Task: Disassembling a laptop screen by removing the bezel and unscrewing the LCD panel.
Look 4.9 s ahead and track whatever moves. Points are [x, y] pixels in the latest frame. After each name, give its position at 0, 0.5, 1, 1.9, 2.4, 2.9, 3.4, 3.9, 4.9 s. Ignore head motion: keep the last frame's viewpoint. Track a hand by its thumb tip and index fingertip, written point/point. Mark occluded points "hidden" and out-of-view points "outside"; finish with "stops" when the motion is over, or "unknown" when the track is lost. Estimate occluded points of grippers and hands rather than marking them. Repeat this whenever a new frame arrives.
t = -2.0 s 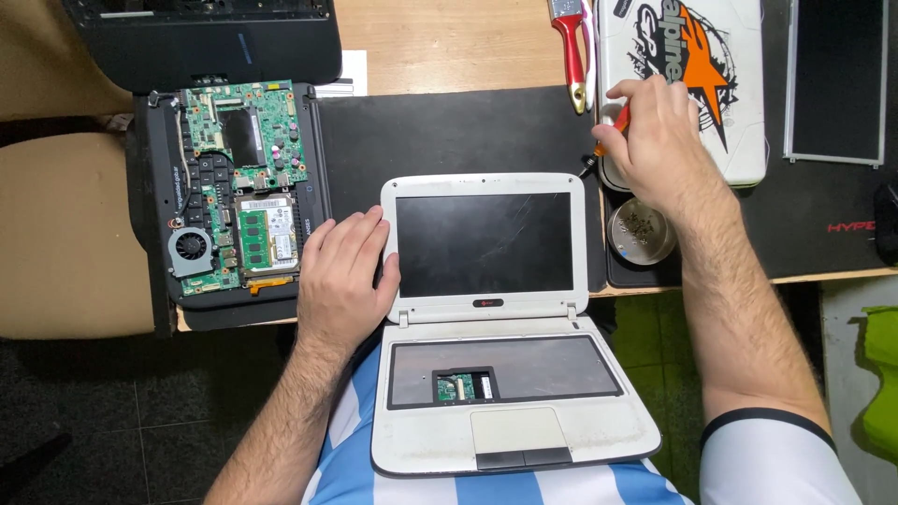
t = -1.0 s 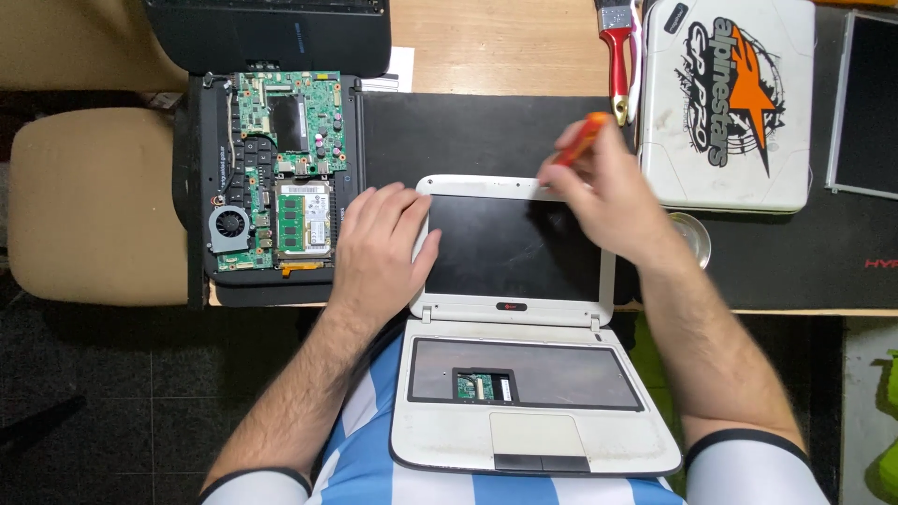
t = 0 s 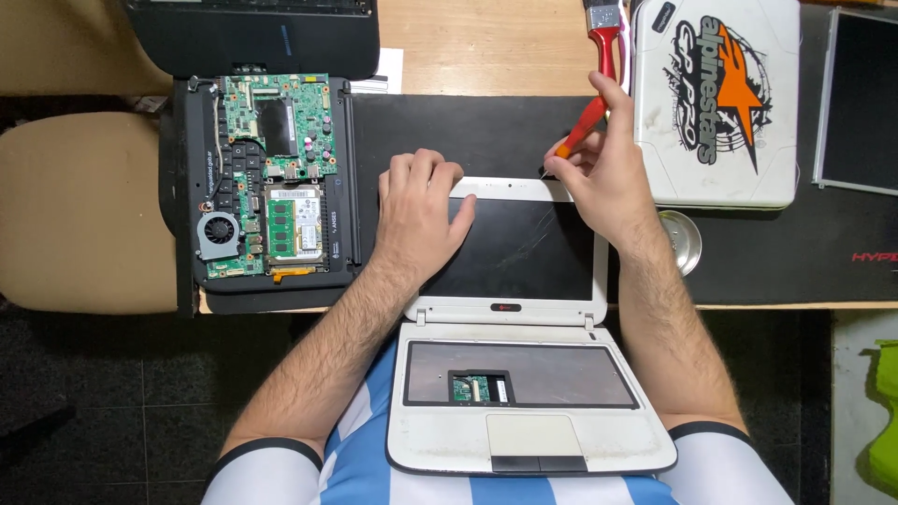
orange-red screwdriver: [575, 135] [574, 137] [577, 139] [560, 135] [546, 131] [548, 131] [533, 121] [502, 133] [500, 135]
right hand: [552, 162]/[590, 80] [547, 161]/[590, 84] [550, 161]/[594, 91] [540, 162]/[560, 90] [532, 165]/[542, 79] [529, 171]/[541, 85] [508, 158]/[540, 64] [481, 164]/[502, 91] [478, 167]/[499, 97]

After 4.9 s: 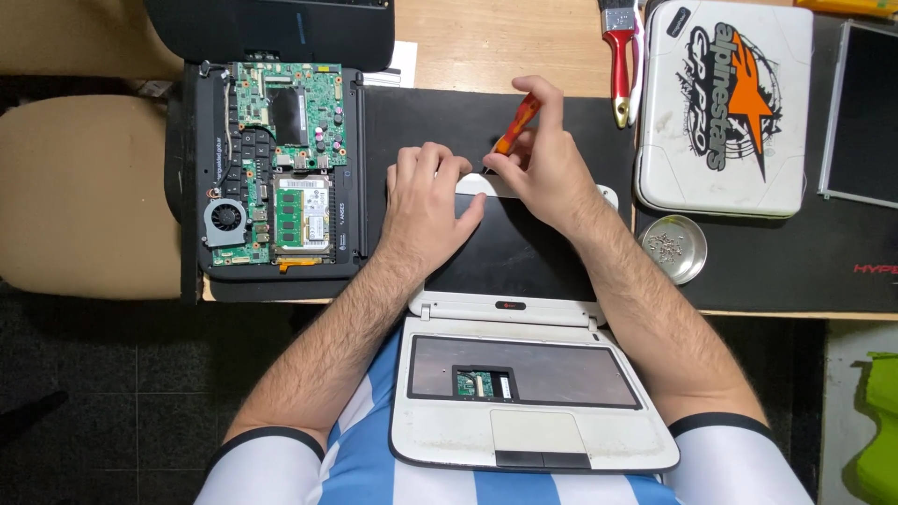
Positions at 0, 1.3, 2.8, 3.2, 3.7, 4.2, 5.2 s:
orange-red screwdriver: [514, 130] [558, 100] [558, 100] [558, 100] [558, 100] [558, 100] [666, 95]
white screen bezel: [515, 247] [514, 244] [519, 245] [520, 246] [527, 250] [511, 199] [487, 147]
left hand: [480, 197]/[464, 174] [499, 196]/[467, 169] [483, 202]/[452, 181] [458, 199]/[447, 173] [435, 266]/[429, 228] [419, 238]/[414, 200] [487, 222]/[493, 199]
right hand: [489, 161]/[514, 92] [531, 210]/[532, 176] [579, 217]/[611, 183] [582, 223]/[622, 190] [601, 297]/[629, 242] [602, 246]/[613, 189] [675, 114]/[673, 138]

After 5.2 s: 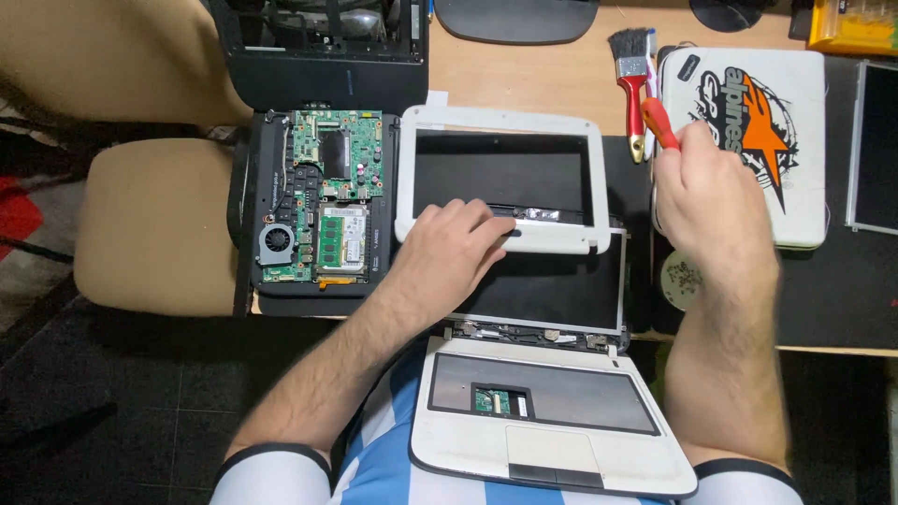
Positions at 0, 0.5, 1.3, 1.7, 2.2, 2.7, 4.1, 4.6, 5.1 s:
orange-red screwdriver: [664, 133] [614, 198] [588, 202] [703, 221] [679, 216] [672, 220] [666, 224] [680, 212] [756, 246]
white screen bezel: [501, 181] [529, 129] [514, 106] stops
left hand: [502, 248]/[508, 228] [526, 188]/[531, 166] [498, 201]/[499, 176] [472, 256]/[481, 233] [522, 308]/[522, 244] [521, 325]/[524, 245] [519, 325]/[522, 245] [519, 324]/[521, 246] [517, 317]/[523, 243]
right hand: [677, 150]/[678, 172] [594, 211]/[607, 209] [571, 213]/[587, 211] [671, 225]/[662, 213] [652, 223]/[693, 189] [648, 217]/[679, 194] [685, 213]/[682, 207] [707, 210]/[687, 191] [794, 240]/[776, 239]

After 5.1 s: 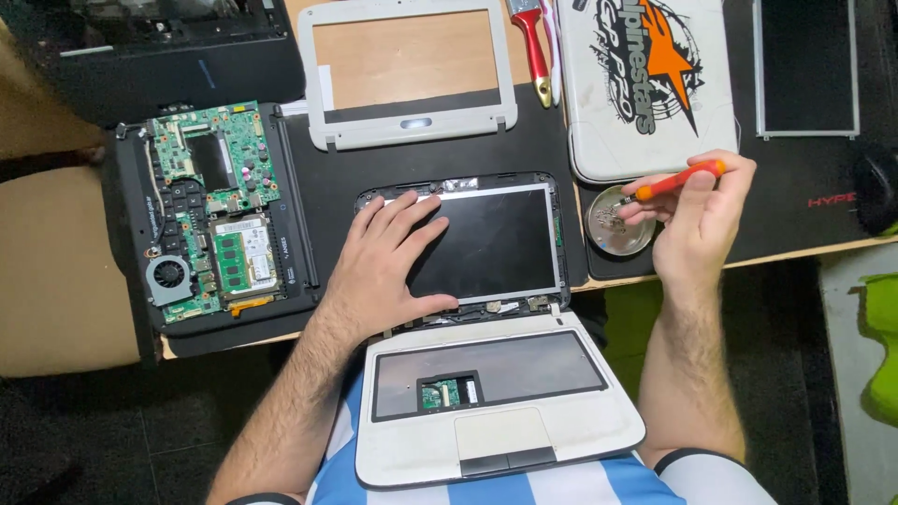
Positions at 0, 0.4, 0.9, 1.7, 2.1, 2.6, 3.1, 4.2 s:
orange-red screwdriver: [671, 184] [696, 189] [610, 266] [602, 281] [605, 280] [608, 281] [602, 284] [614, 266]
left hand: [456, 299]/[446, 221] [449, 275]/[435, 223] [455, 301]/[443, 219] stops
right hand: [707, 169]/[692, 170] [682, 180]/[678, 186] [584, 271]/[608, 245] [582, 285]/[588, 258] [628, 279]/[601, 259] [615, 288]/[614, 266] [602, 289]/[616, 272] [615, 259]/[609, 247]

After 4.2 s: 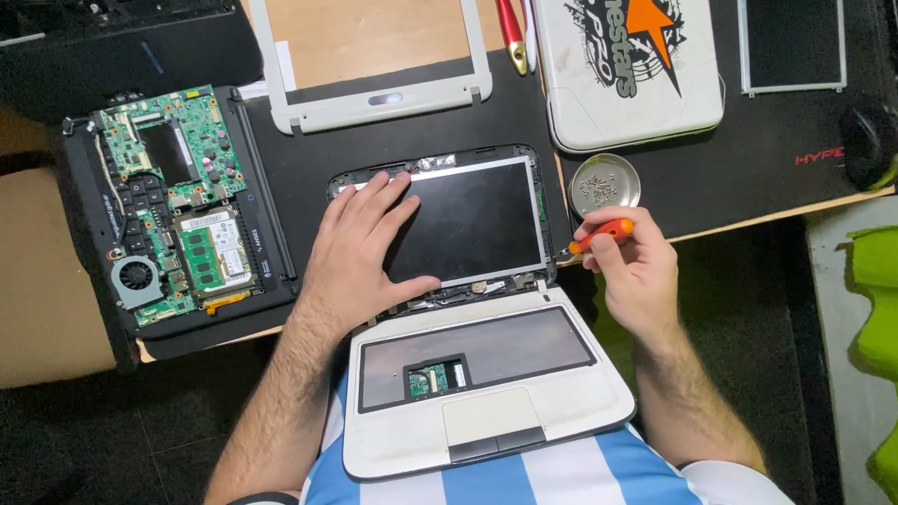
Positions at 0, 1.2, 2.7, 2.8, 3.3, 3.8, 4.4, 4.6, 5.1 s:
orange-red screwdriver: [596, 238] [582, 256] [589, 242] [590, 242] [587, 242] [584, 242] [584, 243] [587, 242] [674, 206]
right hand: [596, 232]/[591, 219] [580, 270]/[566, 231] [613, 242]/[588, 219] [612, 241]/[585, 222] [608, 241]/[587, 225] [605, 240]/[584, 224] [606, 241]/[585, 224] [609, 241]/[589, 224] [711, 209]/[693, 193]

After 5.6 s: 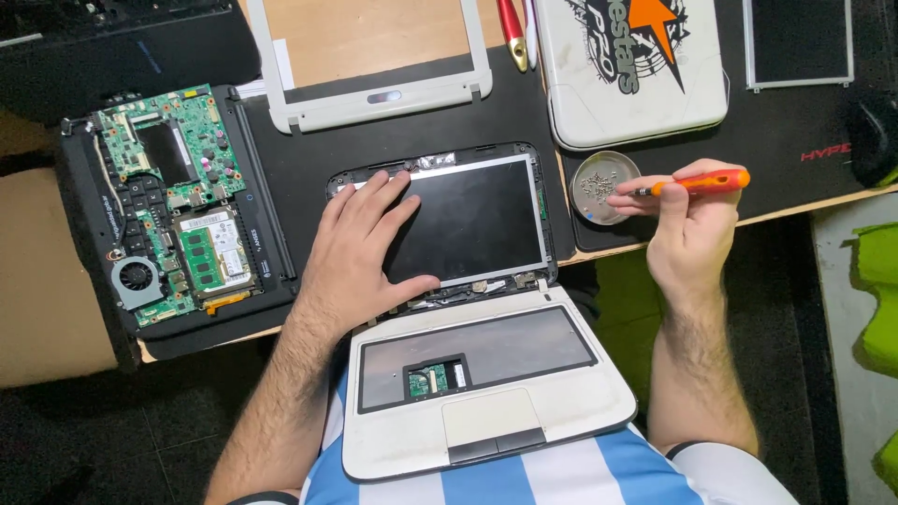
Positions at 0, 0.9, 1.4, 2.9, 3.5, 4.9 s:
orange-red screwdriver: [690, 185] [364, 250] [351, 256] [322, 311] [332, 295] [350, 278]
white netbook laptop: [460, 311] [438, 319] stops
left hand: [435, 280]/[416, 199] [334, 302]/[333, 304] [339, 314]/[339, 313] stops
right hand: [677, 177]/[678, 180] [363, 272]/[342, 233] [355, 269]/[333, 231] [319, 319]/[301, 312] [338, 297]/[314, 281] [338, 295]/[334, 278]

